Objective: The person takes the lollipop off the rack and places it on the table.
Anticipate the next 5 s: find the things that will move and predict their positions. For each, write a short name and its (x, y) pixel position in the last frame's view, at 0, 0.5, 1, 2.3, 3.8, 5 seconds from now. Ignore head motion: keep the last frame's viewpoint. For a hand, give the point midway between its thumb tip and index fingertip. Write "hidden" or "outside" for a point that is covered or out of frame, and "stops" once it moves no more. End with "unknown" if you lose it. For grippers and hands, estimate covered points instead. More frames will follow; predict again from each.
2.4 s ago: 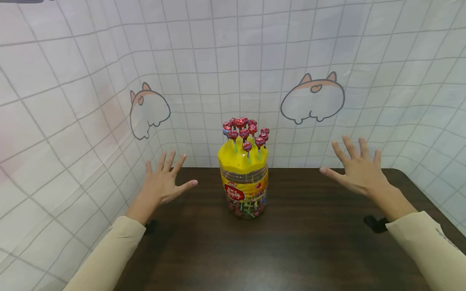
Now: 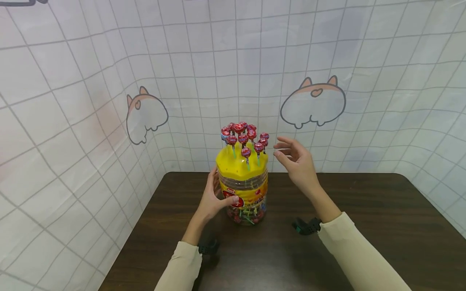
red lollipop with green stick: (264, 137) (264, 137) (264, 138) (295, 167) (289, 191) (287, 196)
right hand: (273, 145) (264, 139) (262, 138) (291, 161) (285, 187) (284, 192)

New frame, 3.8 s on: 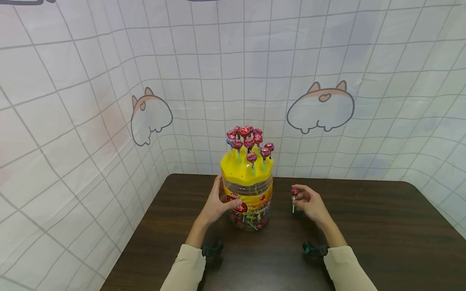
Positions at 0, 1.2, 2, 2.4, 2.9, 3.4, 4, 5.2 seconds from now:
red lollipop with yellow stick: (269, 149) (269, 149) (269, 149) (269, 149) (269, 149) (269, 149) (269, 149) (282, 140)
right hand: (290, 193) (288, 197) (288, 195) (287, 196) (287, 196) (291, 188) (275, 153) (279, 137)

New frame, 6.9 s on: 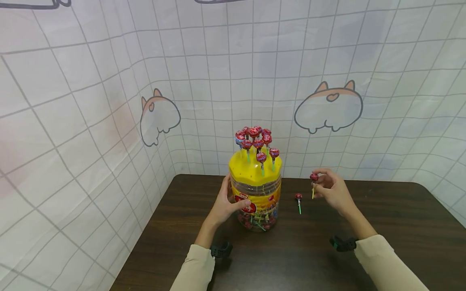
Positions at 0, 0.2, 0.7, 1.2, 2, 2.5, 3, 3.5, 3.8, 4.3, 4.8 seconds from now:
red lollipop with yellow stick: (314, 183) (313, 186) (309, 193) (307, 199) stops
right hand: (308, 178) (307, 181) (304, 188) (301, 193) (302, 196) (302, 198) (302, 196) (303, 193) (305, 181) (295, 169) (280, 159)

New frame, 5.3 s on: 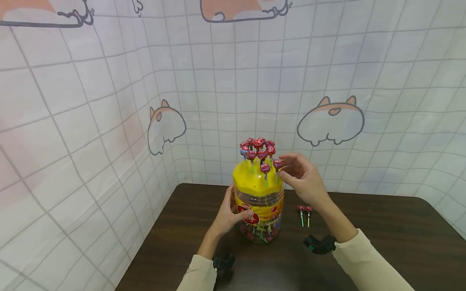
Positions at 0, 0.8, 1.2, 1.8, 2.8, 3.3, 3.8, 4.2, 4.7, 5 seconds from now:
magenta lollipop with green stick: (277, 167) (277, 167) (278, 165) (288, 160) (311, 188) (316, 199) (316, 207) (317, 211) stops
right hand: (276, 165) (274, 165) (275, 162) (284, 158) (304, 184) (310, 194) (311, 201) (311, 205) stops

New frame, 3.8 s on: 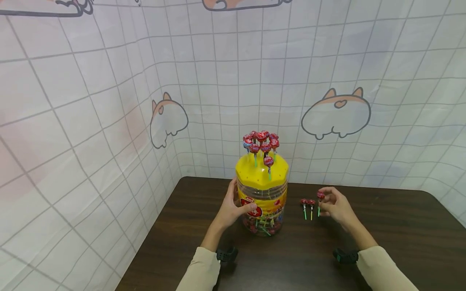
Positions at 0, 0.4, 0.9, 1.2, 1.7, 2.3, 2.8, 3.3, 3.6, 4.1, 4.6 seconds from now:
right hand: (315, 195) (314, 199) (314, 201) (314, 201) (315, 203) (315, 202) (314, 176) (288, 164) (276, 164) (269, 163) (267, 163)

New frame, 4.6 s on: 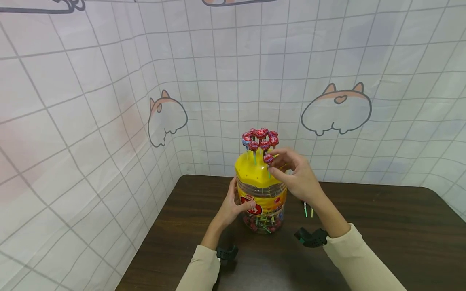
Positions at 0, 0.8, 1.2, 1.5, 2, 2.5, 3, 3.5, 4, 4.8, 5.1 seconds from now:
magenta lollipop with green stick: (269, 163) (300, 161) (318, 168) (326, 168) (330, 171) (335, 174) (332, 184) (330, 195) (328, 202) (327, 204) (326, 205)
right hand: (267, 161) (297, 158) (314, 164) (321, 165) (324, 167) (329, 169) (326, 179) (324, 189) (322, 197) (321, 200) (321, 201)

